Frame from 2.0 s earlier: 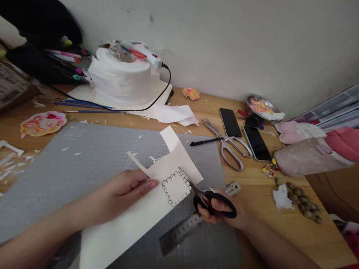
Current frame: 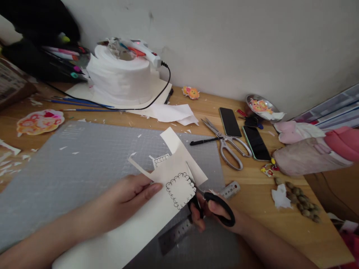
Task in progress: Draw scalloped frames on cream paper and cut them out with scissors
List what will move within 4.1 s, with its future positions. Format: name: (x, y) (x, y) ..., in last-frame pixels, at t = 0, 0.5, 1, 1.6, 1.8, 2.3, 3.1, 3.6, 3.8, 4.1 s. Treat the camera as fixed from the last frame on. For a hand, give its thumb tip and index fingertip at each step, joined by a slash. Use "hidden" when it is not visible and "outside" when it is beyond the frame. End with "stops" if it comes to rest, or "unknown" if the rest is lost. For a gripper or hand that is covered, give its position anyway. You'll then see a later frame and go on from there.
cream paper sheet with scalloped frame drawing: (137, 223) (136, 222) (136, 221) (136, 220) (136, 222) (135, 221) (121, 234) (115, 240) stops
black-handled scissors: (200, 194) (200, 195) (199, 192) (199, 194) (199, 195) (199, 194) (204, 206) (205, 212) (205, 214) (204, 211)
right hand: (211, 202)/(198, 219) (211, 204)/(198, 220) (210, 202)/(197, 219) (210, 203)/(198, 220) (209, 203)/(198, 220) (207, 205)/(201, 221) (216, 214)/(211, 226) (215, 223)/(219, 231) (216, 223)/(219, 231) (217, 219)/(219, 230)

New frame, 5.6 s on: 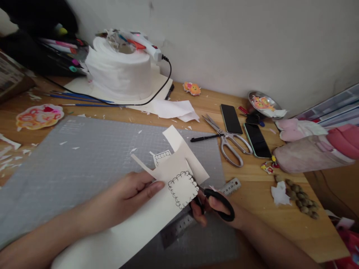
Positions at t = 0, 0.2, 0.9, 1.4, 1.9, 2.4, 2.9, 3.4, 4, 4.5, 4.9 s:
cream paper sheet with scalloped frame drawing: (138, 220) (136, 219) (136, 214) (160, 167) (155, 160) (155, 148) (152, 151) (155, 150) (162, 151) (148, 158) (148, 157)
black-handled scissors: (201, 193) (202, 192) (204, 191) (214, 173) (206, 190) (188, 204) (190, 200) (188, 201) (190, 209) (198, 188) (197, 188)
left hand: (162, 186)/(155, 204) (162, 184)/(156, 201) (160, 179)/(160, 182) (161, 240)/(182, 229) (168, 246)/(181, 180) (170, 183)/(168, 157) (167, 188)/(169, 163) (164, 187)/(169, 161) (162, 189)/(173, 164) (164, 206)/(170, 164) (164, 208)/(172, 166)
right hand: (209, 199)/(198, 218) (211, 199)/(204, 216) (212, 197)/(210, 213) (218, 175)/(202, 189) (218, 205)/(193, 216) (195, 219)/(183, 236) (203, 208)/(181, 234) (200, 211)/(186, 233) (198, 222)/(199, 235) (208, 194)/(187, 214) (207, 194)/(189, 213)

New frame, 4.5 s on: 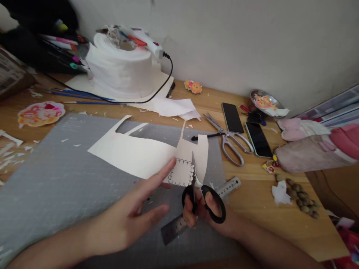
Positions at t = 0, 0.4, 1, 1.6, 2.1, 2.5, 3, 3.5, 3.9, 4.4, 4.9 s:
cream paper sheet with scalloped frame drawing: (149, 155) (149, 155) (153, 151) (153, 147) (155, 148) (152, 143) (158, 148) (161, 150) (161, 152) (163, 153) (156, 147)
black-handled scissors: (199, 186) (198, 186) (196, 190) (195, 195) (195, 199) (201, 201) (193, 205) (193, 207) (193, 211) (194, 213) (192, 196)
left hand: (165, 203)/(171, 162) (165, 206)/(173, 164) (166, 191)/(174, 160) (162, 181)/(170, 163) (161, 183)/(171, 163) (157, 176)/(165, 156) (160, 182)/(173, 163) (159, 183)/(174, 166) (158, 184)/(175, 169) (159, 186)/(174, 171) (161, 181)/(170, 158)
right hand: (209, 192)/(187, 212) (207, 192)/(189, 211) (206, 197)/(190, 216) (204, 204)/(196, 222) (206, 211)/(197, 229) (214, 208)/(206, 233) (203, 218)/(193, 236) (202, 220)/(196, 236) (200, 227)/(202, 234) (200, 229)/(204, 235) (201, 205)/(194, 223)

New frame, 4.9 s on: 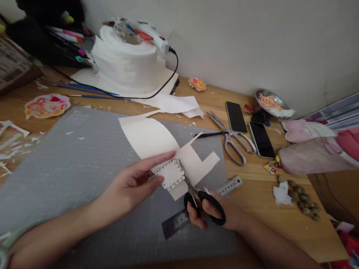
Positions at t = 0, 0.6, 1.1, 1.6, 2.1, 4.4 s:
cream paper sheet with scalloped frame drawing: (160, 143) (157, 147) (158, 147) (162, 145) (166, 147) (168, 152)
black-handled scissors: (194, 192) (189, 193) (192, 195) (194, 198) (196, 203) (198, 210)
left hand: (164, 177)/(174, 155) (168, 180)/(175, 155) (165, 183)/(175, 159) (164, 180)/(177, 158) (165, 184)/(180, 161) (161, 195)/(181, 169)
right hand: (204, 202)/(195, 219) (202, 208)/(182, 219) (201, 208)/(189, 222) (200, 211)/(199, 223) (204, 217)/(202, 225) (208, 229)/(201, 228)

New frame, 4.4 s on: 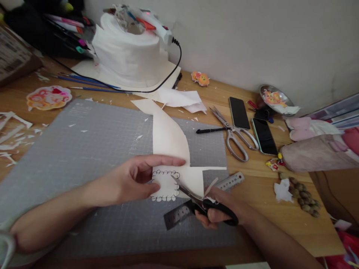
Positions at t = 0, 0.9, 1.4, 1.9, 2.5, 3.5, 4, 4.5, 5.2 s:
cream paper sheet with scalloped frame drawing: (171, 146) (171, 147) (172, 147) (167, 144) (162, 140) (158, 150) (158, 140) (162, 142) (167, 144)
black-handled scissors: (200, 203) (200, 202) (199, 202) (200, 198) (200, 186) (197, 188) (193, 187) (194, 191) (196, 195)
right hand: (210, 221)/(203, 221) (209, 221)/(200, 218) (208, 223)/(204, 219) (207, 215)/(206, 217) (209, 195)/(199, 212) (206, 193)/(192, 208) (201, 200)/(194, 211) (200, 204)/(199, 214) (202, 207)/(202, 220)

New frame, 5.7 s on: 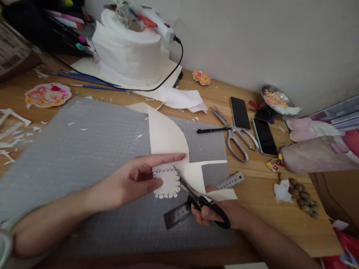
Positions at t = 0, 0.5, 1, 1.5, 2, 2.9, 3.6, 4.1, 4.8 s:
cream paper sheet with scalloped frame drawing: (164, 145) (160, 147) (156, 148) (155, 146) (163, 142) (164, 143) (167, 146) (173, 152) (181, 162)
black-handled scissors: (197, 197) (197, 198) (197, 187) (197, 187) (196, 192) (196, 194) (196, 199) (197, 203) (197, 215)
right hand: (202, 213)/(203, 221) (201, 212)/(204, 221) (204, 191)/(192, 206) (203, 192)/(194, 207) (202, 207)/(200, 215) (202, 206)/(201, 218) (201, 211)/(205, 223) (204, 219)/(203, 228) (193, 241)/(210, 225)

